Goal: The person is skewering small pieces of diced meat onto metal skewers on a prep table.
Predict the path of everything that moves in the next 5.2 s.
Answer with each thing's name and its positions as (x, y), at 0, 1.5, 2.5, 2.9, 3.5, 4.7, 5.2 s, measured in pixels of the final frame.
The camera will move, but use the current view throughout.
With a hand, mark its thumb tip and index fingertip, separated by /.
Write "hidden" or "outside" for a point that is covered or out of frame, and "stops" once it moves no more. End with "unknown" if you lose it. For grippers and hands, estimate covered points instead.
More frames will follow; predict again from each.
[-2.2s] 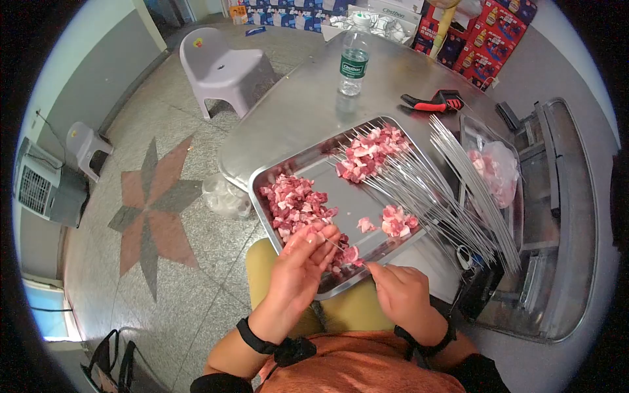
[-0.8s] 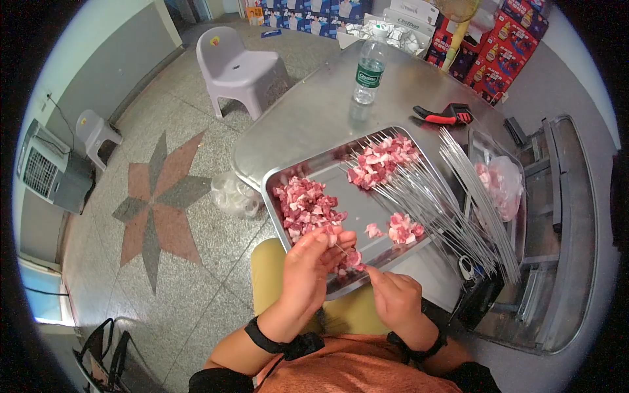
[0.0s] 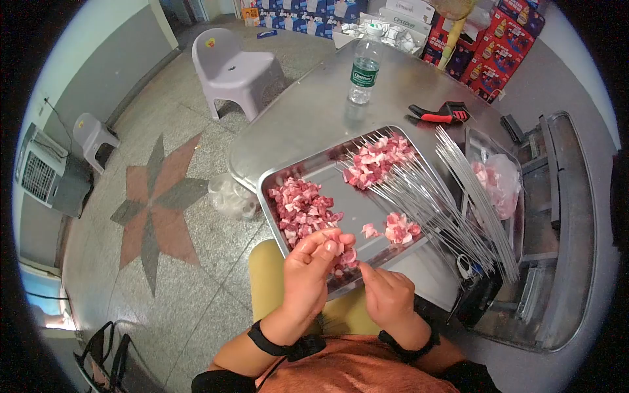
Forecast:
metal skewer with meat pieces: (355, 262) (359, 273) (349, 270) (343, 268) (339, 267) (350, 261) (354, 259)
small piece of diced meat: (339, 248) (327, 252) (324, 248) (324, 250) (318, 248) (332, 238) (332, 235)
left hand: (324, 235)/(333, 228) (315, 242)/(327, 238) (310, 232)/(329, 235) (311, 232)/(327, 237) (300, 227)/(318, 229) (330, 232)/(336, 224) (337, 234)/(339, 219)
right hand: (367, 279)/(361, 259) (373, 289)/(366, 273) (362, 287)/(357, 269) (358, 282)/(352, 265) (355, 283)/(349, 266) (369, 278)/(364, 266) (372, 276)/(367, 264)

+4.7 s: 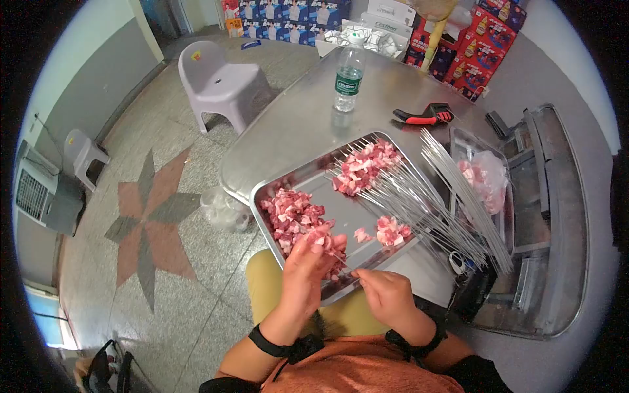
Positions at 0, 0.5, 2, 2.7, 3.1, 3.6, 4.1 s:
bare metal skewer: hidden hidden (466, 181) (477, 156) (373, 287) (367, 281) (377, 276)
left hand: (323, 240)/(328, 231) (330, 241)/(331, 226) (298, 242)/(303, 230) (311, 243)/(317, 233) (306, 241)/(309, 231) (314, 247)/(317, 239) (332, 257)/(336, 248)
right hand: (363, 281)/(358, 270) (366, 278)/(361, 267) (469, 173)/(467, 172) (478, 162)/(484, 160) (385, 295)/(378, 286) (379, 288)/(371, 280) (389, 282)/(383, 274)

